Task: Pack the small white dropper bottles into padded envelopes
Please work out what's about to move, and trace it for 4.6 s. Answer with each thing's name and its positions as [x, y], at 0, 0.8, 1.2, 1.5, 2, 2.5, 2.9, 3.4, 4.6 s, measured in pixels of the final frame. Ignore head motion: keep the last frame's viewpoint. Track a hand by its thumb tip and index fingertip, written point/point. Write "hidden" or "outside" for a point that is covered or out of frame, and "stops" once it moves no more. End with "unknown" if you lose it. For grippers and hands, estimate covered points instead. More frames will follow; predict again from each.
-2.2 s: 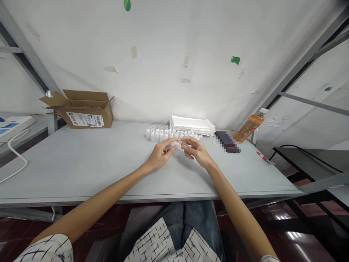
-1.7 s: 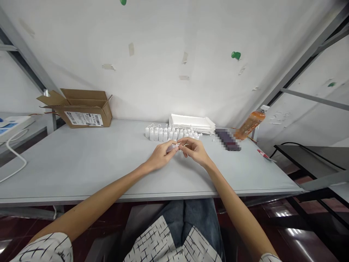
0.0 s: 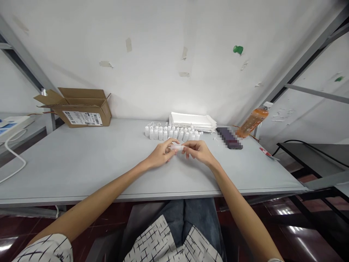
right hand: [183, 148]/[179, 149] [182, 150]/[179, 152] [183, 149]/[179, 148] [184, 147]/[180, 145] [181, 148]/[178, 146] [181, 150]/[181, 147] [181, 149]/[182, 148] [181, 147]/[178, 141] [181, 149]/[178, 148]

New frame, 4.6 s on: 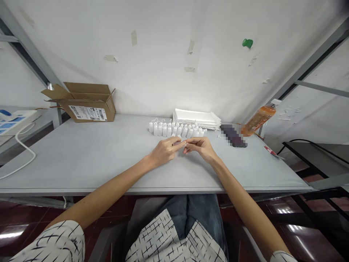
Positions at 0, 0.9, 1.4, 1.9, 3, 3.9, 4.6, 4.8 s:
small white dropper bottle: [178, 143] [172, 138] [173, 137] [172, 145] [177, 150] [177, 150] [178, 148] [177, 148]
left hand: [179, 145]/[186, 144] [180, 137]/[177, 134] [182, 138]/[177, 140] [183, 145]/[171, 150] [186, 155]/[172, 156] [184, 153]/[174, 156] [180, 150]/[179, 156] [178, 150]/[179, 154]
right hand: [186, 145]/[183, 144] [183, 145]/[183, 152] [207, 132]/[202, 136] [209, 128]/[206, 126] [205, 134]/[204, 134] [188, 139]/[188, 139] [181, 149]/[178, 147] [179, 147]/[179, 150]

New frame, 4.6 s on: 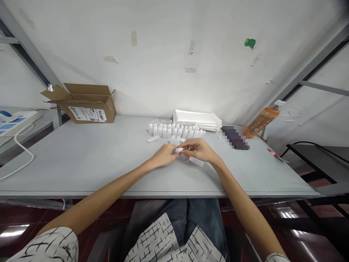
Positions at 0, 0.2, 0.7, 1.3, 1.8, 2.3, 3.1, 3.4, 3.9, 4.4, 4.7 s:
left hand: [180, 153]/[179, 158] [178, 153]/[179, 157] [177, 153]/[179, 156] [176, 153]/[177, 156] [175, 153]/[176, 155] [182, 150]/[178, 153] [181, 152]/[176, 155] [181, 154]/[177, 156] [181, 154]/[176, 156] [178, 150]/[174, 151] [180, 150]/[175, 152]
right hand: [181, 152]/[178, 150] [179, 149]/[179, 152] [179, 151]/[179, 150] [180, 147]/[186, 153] [178, 148]/[184, 155] [184, 142]/[188, 150] [185, 147]/[186, 150] [183, 148]/[187, 154] [182, 148]/[186, 155] [182, 143]/[191, 153] [183, 143]/[189, 152]

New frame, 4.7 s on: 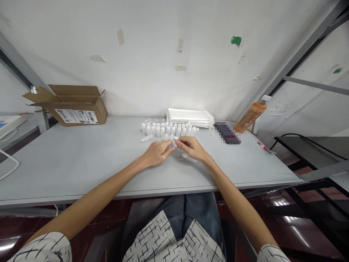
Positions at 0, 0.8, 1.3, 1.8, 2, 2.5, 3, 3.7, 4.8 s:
small white dropper bottle: [172, 145] [167, 136] [166, 134] [166, 135] [167, 135] [166, 134] stops
small white dropper bottle: [190, 158] [189, 153] [198, 134] [195, 133] [195, 133] [193, 132] [193, 132] [193, 132] hidden
left hand: [175, 148]/[169, 150] [168, 138]/[161, 142] [168, 138]/[161, 142] [167, 138]/[160, 142] [168, 138]/[161, 142] [166, 137]/[160, 142] [166, 138]/[160, 141] [165, 140]/[161, 143] [167, 132]/[163, 141]
right hand: [176, 141]/[183, 149] [188, 157]/[194, 155] [198, 138]/[202, 141] [194, 136]/[196, 140] [193, 136]/[195, 140] [189, 137]/[195, 143] [185, 146]/[187, 144] unknown

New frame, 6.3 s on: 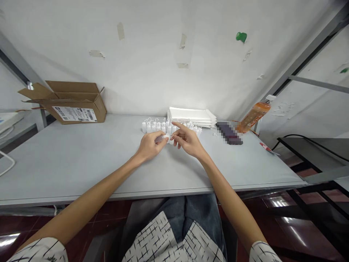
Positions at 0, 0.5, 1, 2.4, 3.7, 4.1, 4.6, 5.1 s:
small white dropper bottle: [163, 138] [162, 140] [163, 146] [136, 118] [130, 130] [138, 132] [143, 131] [144, 130]
small white dropper bottle: [146, 138] [146, 138] [146, 138] [146, 138] [145, 139] [165, 140] [198, 129] [188, 135]
left hand: [167, 138]/[165, 142] [166, 139]/[165, 142] [165, 145]/[164, 147] [139, 118]/[141, 125] [144, 132]/[131, 138] [148, 137]/[139, 140] [149, 137]/[139, 138] [160, 141]/[156, 141]
right hand: [174, 137]/[170, 123] [173, 140]/[168, 125] [173, 146]/[165, 132] [173, 138]/[172, 142] [150, 144]/[146, 145] [161, 139]/[161, 135] [197, 131]/[199, 130] [184, 139]/[186, 138]

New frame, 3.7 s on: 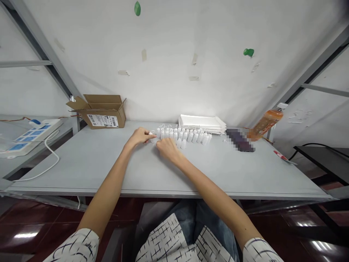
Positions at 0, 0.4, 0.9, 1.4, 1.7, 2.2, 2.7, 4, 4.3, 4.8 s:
small white dropper bottle: [149, 135] [155, 136] [159, 136] [164, 135] stops
small white dropper bottle: [159, 143] [178, 144] [210, 135] [202, 140] [189, 150] [183, 148] [187, 149] [189, 156] stops
left hand: [158, 136]/[147, 141] [162, 141]/[153, 144] [162, 141]/[153, 142] [173, 145]/[169, 145] [188, 157]/[183, 159] [184, 152]/[183, 153] [189, 153]/[184, 156] [190, 159]/[191, 154] stops
right hand: [163, 147]/[159, 149] [174, 143]/[174, 140] [207, 137]/[209, 136] [196, 144]/[197, 143] [185, 151]/[185, 157] [229, 138]/[227, 134] [226, 143]/[223, 143] [196, 156]/[190, 154] stops

